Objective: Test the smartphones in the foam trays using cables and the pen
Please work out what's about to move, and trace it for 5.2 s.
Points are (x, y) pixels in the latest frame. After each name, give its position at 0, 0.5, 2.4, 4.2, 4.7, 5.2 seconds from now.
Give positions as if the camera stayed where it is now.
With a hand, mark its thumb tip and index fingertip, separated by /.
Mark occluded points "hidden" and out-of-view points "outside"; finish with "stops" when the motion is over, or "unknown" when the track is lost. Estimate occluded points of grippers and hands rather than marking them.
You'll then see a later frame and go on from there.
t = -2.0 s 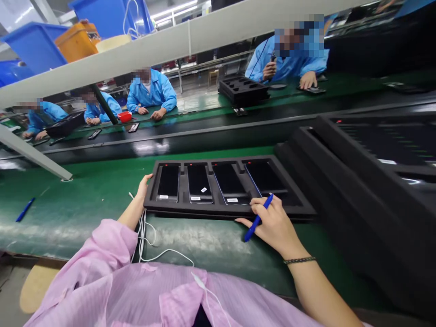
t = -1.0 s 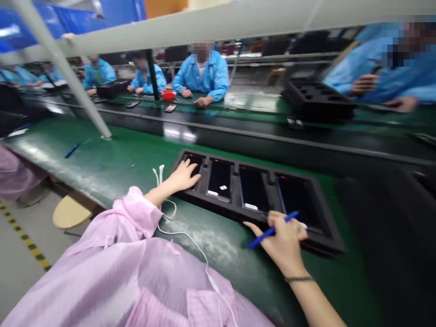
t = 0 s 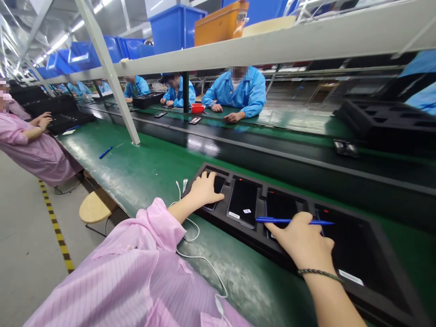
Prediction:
blue pen: (294, 222) (300, 218) (346, 234) hidden (382, 268) (386, 268)
bunch of white USB cables: (185, 213) (185, 213) hidden (175, 226) (171, 223) (172, 231)
blue-edged smartphone: (281, 213) (283, 224) (282, 231) stops
blue-edged smartphone: (349, 250) (349, 250) (345, 237) hidden (341, 256) (341, 258)
right hand: (266, 217)/(293, 220) (284, 217)/(295, 217) (326, 231)/(371, 234) unknown

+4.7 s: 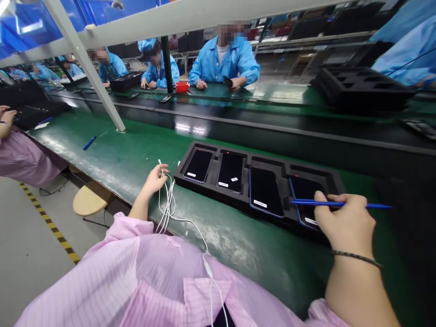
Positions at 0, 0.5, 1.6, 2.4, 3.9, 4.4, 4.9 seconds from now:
blue pen: (339, 204) (342, 204) (184, 208) (193, 186) (178, 178) (188, 210) (214, 197)
bunch of white USB cables: (167, 202) (169, 209) (140, 217) (142, 215) (127, 213) (134, 195) (177, 193)
left hand: (165, 178)/(167, 167) (177, 190)/(177, 186) (97, 190)/(89, 186) (109, 195)/(99, 198) (89, 187)/(107, 213) (83, 166)/(121, 160) (170, 142)/(177, 152)
right hand: (315, 196)/(336, 200) (313, 199)/(335, 200) (173, 203)/(178, 209) (168, 177)/(174, 175) (162, 179)/(158, 168) (162, 219)/(158, 200) (195, 189)/(195, 189)

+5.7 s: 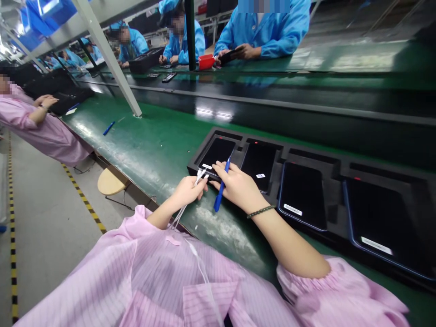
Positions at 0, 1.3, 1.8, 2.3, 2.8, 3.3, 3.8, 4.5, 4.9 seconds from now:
blue pen: (222, 185) outside (400, 205) (406, 201) (300, 217) (295, 215) (361, 196) stops
bunch of white USB cables: (185, 203) (227, 230) (215, 231) (221, 233) (229, 234) (219, 227) (240, 238) (245, 228) (246, 238)
left hand: (207, 180)/(205, 193) (303, 251)/(290, 260) (274, 222)/(259, 227) (280, 215)/(267, 223) (279, 212)/(275, 223) (269, 210)/(264, 223) (360, 279)/(319, 284) (340, 254)/(350, 265) unknown
right hand: (214, 180)/(210, 167) (406, 190)/(422, 177) (367, 187)/(381, 180) (362, 187)/(386, 170) (268, 214)/(266, 190) (266, 223)/(264, 191) (330, 184)/(328, 177) (331, 185)/(336, 179) (330, 187)/(336, 185)

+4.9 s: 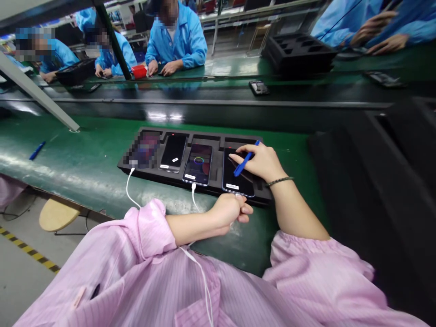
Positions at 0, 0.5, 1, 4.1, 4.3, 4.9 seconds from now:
blue pen: (247, 159) (233, 184) (213, 187) hidden hidden hidden
bunch of white USB cables: (194, 213) (196, 222) stops
right hand: (230, 156)/(234, 154) (210, 171)/(205, 169) (200, 175)/(198, 171) unknown

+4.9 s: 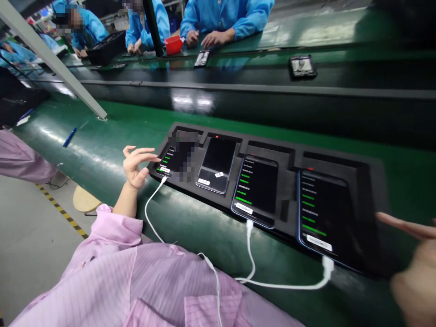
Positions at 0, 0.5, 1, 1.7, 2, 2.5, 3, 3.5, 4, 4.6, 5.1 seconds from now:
blue pen: hidden (322, 257) outside outside outside outside (430, 291) outside outside stops

